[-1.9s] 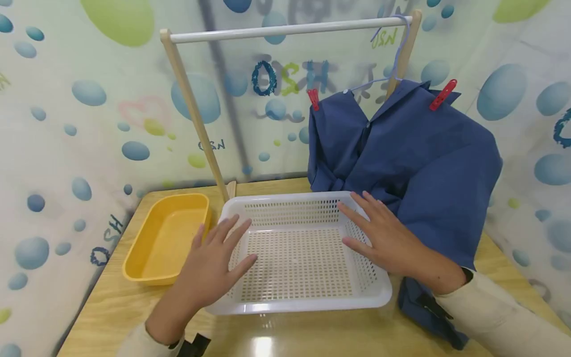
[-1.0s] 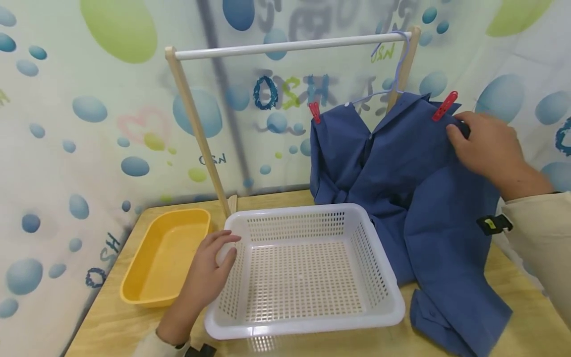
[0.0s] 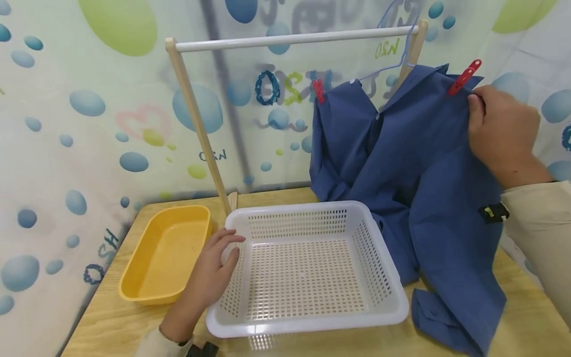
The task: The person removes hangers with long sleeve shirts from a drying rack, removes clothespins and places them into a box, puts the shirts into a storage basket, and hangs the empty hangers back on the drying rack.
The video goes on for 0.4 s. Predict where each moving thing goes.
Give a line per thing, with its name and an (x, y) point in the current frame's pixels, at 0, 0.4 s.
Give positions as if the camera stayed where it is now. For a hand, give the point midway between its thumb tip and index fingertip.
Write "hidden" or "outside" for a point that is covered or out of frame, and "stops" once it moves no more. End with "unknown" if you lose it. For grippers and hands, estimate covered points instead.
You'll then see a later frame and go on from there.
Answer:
red clothespin: (465, 77) (469, 92)
right hand: (470, 95) (473, 111)

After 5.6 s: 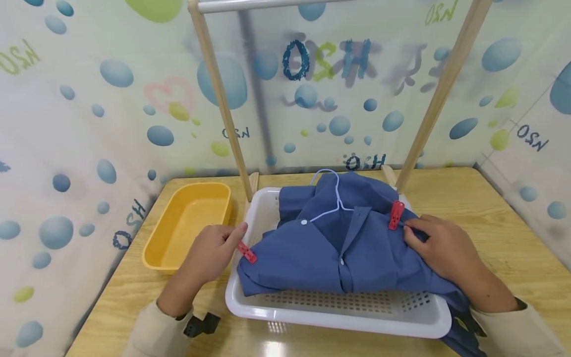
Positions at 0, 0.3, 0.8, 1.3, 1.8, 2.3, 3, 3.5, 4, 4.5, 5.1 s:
dark blue long sleeve shirt: (352, 244) (352, 244) (351, 244) (348, 243) (348, 244) (348, 245) (348, 246) (346, 247) (359, 254) (366, 256) (366, 258)
light blue wire hanger: (340, 207) (340, 205) (340, 204) (341, 202) (339, 205) (338, 205) (337, 205) (335, 208) (332, 194) (328, 180) (330, 189)
red clothespin: (247, 253) (245, 249) (244, 247) (236, 240) (209, 223) (202, 249) (204, 249) (208, 247) stops
left hand: (232, 240) (231, 236) (230, 235) (216, 230) (188, 218) (196, 247) (194, 241) (260, 192) (353, 196) (386, 209) (390, 211)

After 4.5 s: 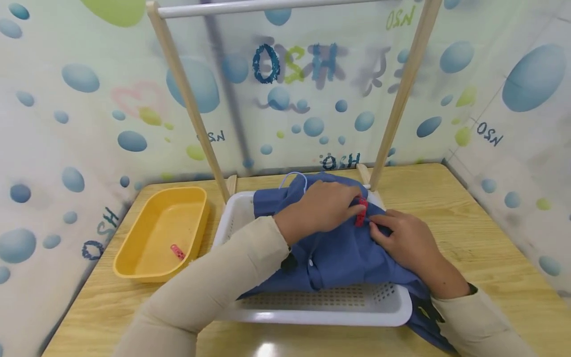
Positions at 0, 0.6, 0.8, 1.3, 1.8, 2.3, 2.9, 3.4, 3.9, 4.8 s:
dark blue long sleeve shirt: (339, 253) (340, 254) (339, 256) (339, 254) (339, 255) (338, 254) (336, 250) (326, 244) stops
light blue wire hanger: (302, 180) (304, 189) (304, 190) (305, 192) (304, 193) (304, 192) (287, 179) (308, 209) stops
red clothespin: (361, 211) (360, 213) (359, 214) (360, 211) (360, 211) (361, 214) (356, 185) (294, 155) (176, 209) (165, 254)
left hand: (356, 206) (360, 208) (358, 209) (360, 212) (363, 214) (366, 209) (359, 188) (295, 158) (177, 209) (162, 247)

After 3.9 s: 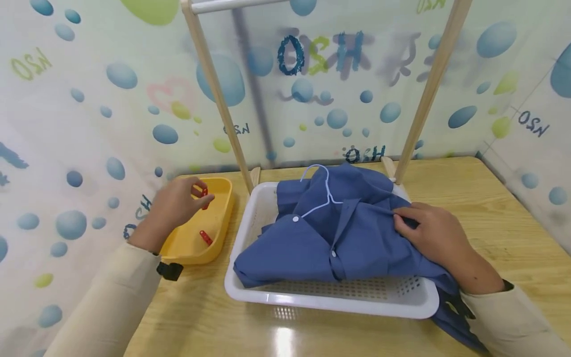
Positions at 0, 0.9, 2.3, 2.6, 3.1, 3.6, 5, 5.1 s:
red clothespin: (204, 197) (194, 240) stops
left hand: (205, 197) (192, 233) (279, 229) (279, 231) (277, 232) (276, 233) (260, 240) (262, 238)
right hand: (391, 217) (390, 217) (392, 218) (393, 217) (397, 207) (383, 209) stops

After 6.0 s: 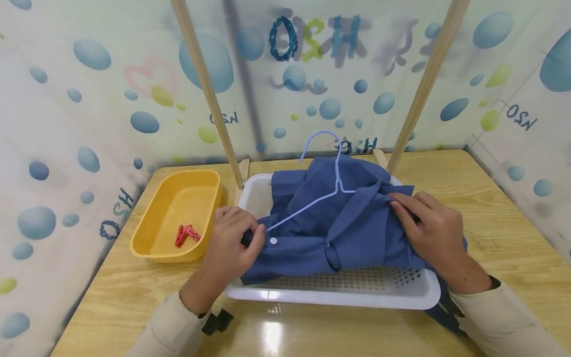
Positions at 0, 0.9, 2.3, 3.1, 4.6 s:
light blue wire hanger: (339, 189) (349, 180) (352, 176) stops
left hand: (255, 232) (259, 218) (254, 216) stops
right hand: (388, 201) (398, 194) stops

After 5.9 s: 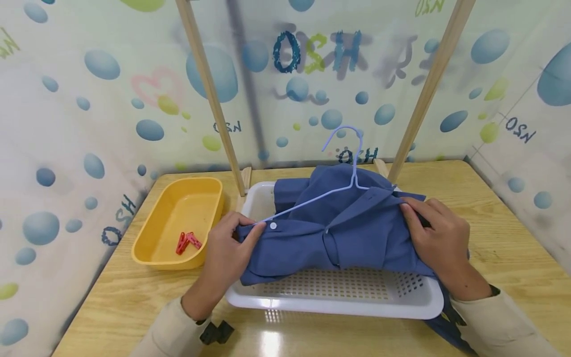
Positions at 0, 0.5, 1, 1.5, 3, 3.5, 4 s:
left hand: (255, 227) (252, 228) (251, 228) (244, 225) (243, 231) (240, 231) (236, 234)

